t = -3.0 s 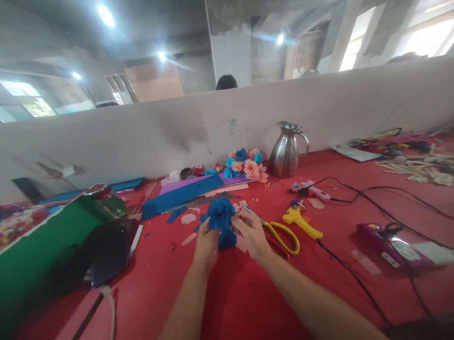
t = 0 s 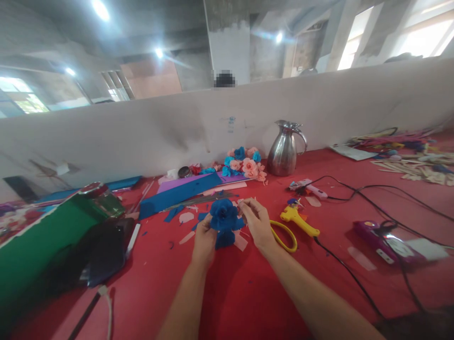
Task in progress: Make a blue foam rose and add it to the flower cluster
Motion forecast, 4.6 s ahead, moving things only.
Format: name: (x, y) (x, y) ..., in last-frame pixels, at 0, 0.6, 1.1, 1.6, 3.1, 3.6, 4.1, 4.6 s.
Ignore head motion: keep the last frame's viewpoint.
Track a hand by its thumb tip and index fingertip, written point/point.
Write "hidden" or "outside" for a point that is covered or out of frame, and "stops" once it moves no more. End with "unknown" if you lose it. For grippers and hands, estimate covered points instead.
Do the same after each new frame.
blue foam rose: (224, 215) (219, 213) (220, 213) (216, 209) (224, 205) (223, 207) (224, 217) (246, 196)
left hand: (225, 220)/(223, 221) (222, 218)/(223, 221) (222, 217)/(223, 219) (220, 219)/(218, 217) (222, 218)/(212, 208) (209, 214)/(213, 213) (207, 214)/(204, 211) (205, 213)/(207, 219)
right hand: (240, 203)/(238, 211) (230, 214)/(233, 220) (233, 211)/(235, 210) (231, 217)/(230, 215) (228, 219)/(229, 221) (230, 221)/(228, 222) (229, 221)/(226, 220) (249, 204)/(245, 198)

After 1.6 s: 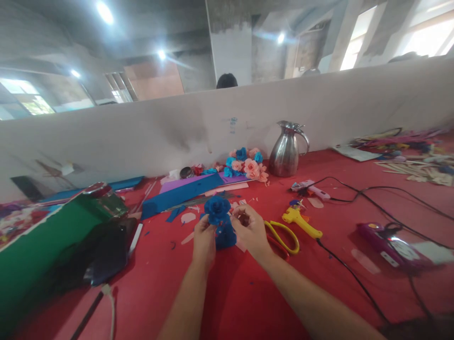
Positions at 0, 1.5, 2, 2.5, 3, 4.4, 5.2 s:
blue foam rose: (218, 210) (225, 206) (225, 208) (226, 218) (248, 196) (224, 208) (247, 192)
left hand: (222, 219)/(220, 217) (224, 218)/(214, 208) (211, 214)/(215, 214) (209, 214)/(206, 211) (207, 213)/(209, 219) (229, 222)/(230, 218) (224, 217)/(226, 224)
right hand: (233, 218)/(232, 216) (230, 219)/(230, 221) (232, 221)/(230, 223) (231, 221)/(228, 221) (251, 205)/(247, 199) unknown

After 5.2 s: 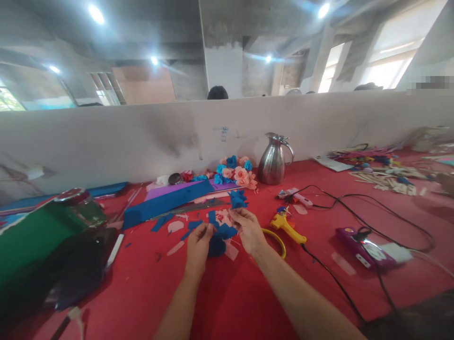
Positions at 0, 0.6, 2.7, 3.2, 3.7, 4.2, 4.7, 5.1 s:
blue foam rose: (238, 199) (239, 198) (237, 163) (235, 164) stops
left hand: (214, 225)/(216, 232) (223, 229)/(224, 235) unknown
right hand: (230, 211)/(231, 214) (232, 211)/(234, 213) (243, 167)/(244, 167) (245, 167)/(243, 166) (236, 178)/(233, 174) (218, 232)/(207, 231) (197, 292)/(200, 299) (214, 249)/(213, 255)

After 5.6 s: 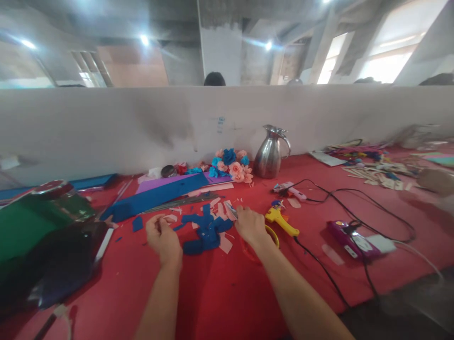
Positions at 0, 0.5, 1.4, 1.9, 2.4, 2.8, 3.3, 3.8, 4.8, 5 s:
left hand: (162, 220)/(163, 217) (176, 215)/(170, 213) (171, 225)/(175, 219) (177, 228)/(182, 230) (178, 230)/(183, 232) (176, 219)/(180, 220) (175, 223)/(178, 214) (176, 257)/(177, 258) (163, 251)/(170, 246) (198, 225)/(202, 222)
right hand: (240, 218)/(239, 214) (247, 211)/(246, 205) (230, 223)/(225, 225) (219, 230)/(212, 227) (219, 230)/(212, 228) (217, 230)/(211, 230) (218, 231)/(212, 231) (217, 233)/(210, 232) (214, 229)/(208, 229) (211, 219)/(207, 219)

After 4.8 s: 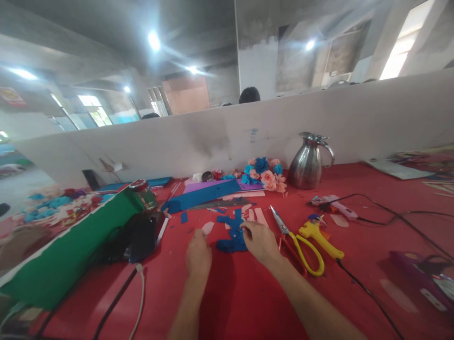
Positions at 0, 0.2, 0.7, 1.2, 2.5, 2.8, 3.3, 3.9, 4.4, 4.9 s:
left hand: (202, 239)/(207, 237) (230, 223)/(234, 220) (248, 225)/(247, 222) (247, 219)/(247, 224) (237, 229)/(238, 226) (230, 225)/(232, 225) (233, 224)/(234, 226) (233, 225)/(235, 221) (242, 218)/(239, 219) (243, 219)/(240, 221)
right hand: (244, 229)/(239, 228) (242, 218)/(238, 219) (247, 215)/(247, 220) (250, 212)/(249, 218) (259, 226)/(254, 225) (255, 229)/(250, 226) (261, 221)/(257, 219) (252, 223)/(249, 224) (242, 223)/(243, 222) (241, 222)/(243, 226)

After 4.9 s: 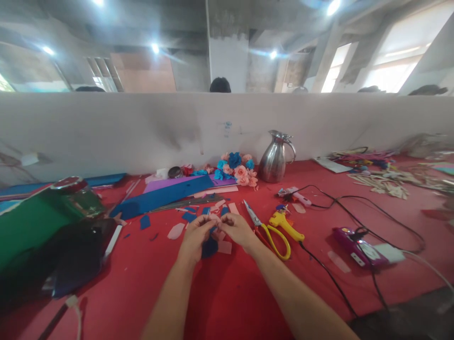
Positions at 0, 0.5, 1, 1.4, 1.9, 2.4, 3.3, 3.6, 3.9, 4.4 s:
yellow hot glue gun: (284, 223) (281, 218) (299, 222) (272, 265) (271, 266) (273, 264) (269, 266) (275, 265) (291, 244) (287, 234)
pink foam petal: (215, 219) (230, 237) (241, 256) (242, 257) (242, 256) (243, 258) (241, 258) (243, 258) (240, 252) (226, 228)
left hand: (220, 219)/(216, 222) (231, 232)/(227, 233) (238, 248)/(241, 252) (239, 248)/(240, 252) (239, 253)/(242, 253) (239, 253)/(242, 254) (240, 253)/(243, 255) (239, 253)/(242, 254) (238, 247)/(238, 248) (224, 225)/(226, 224)
right hand: (216, 223)/(219, 226) (280, 222)/(280, 213) (291, 233)/(292, 232) (265, 280)/(259, 272) (265, 281)/(259, 271) (268, 278)/(261, 269) (264, 281)/(257, 269) (271, 281)/(271, 282) (282, 251)/(282, 246) (254, 218)/(251, 209)

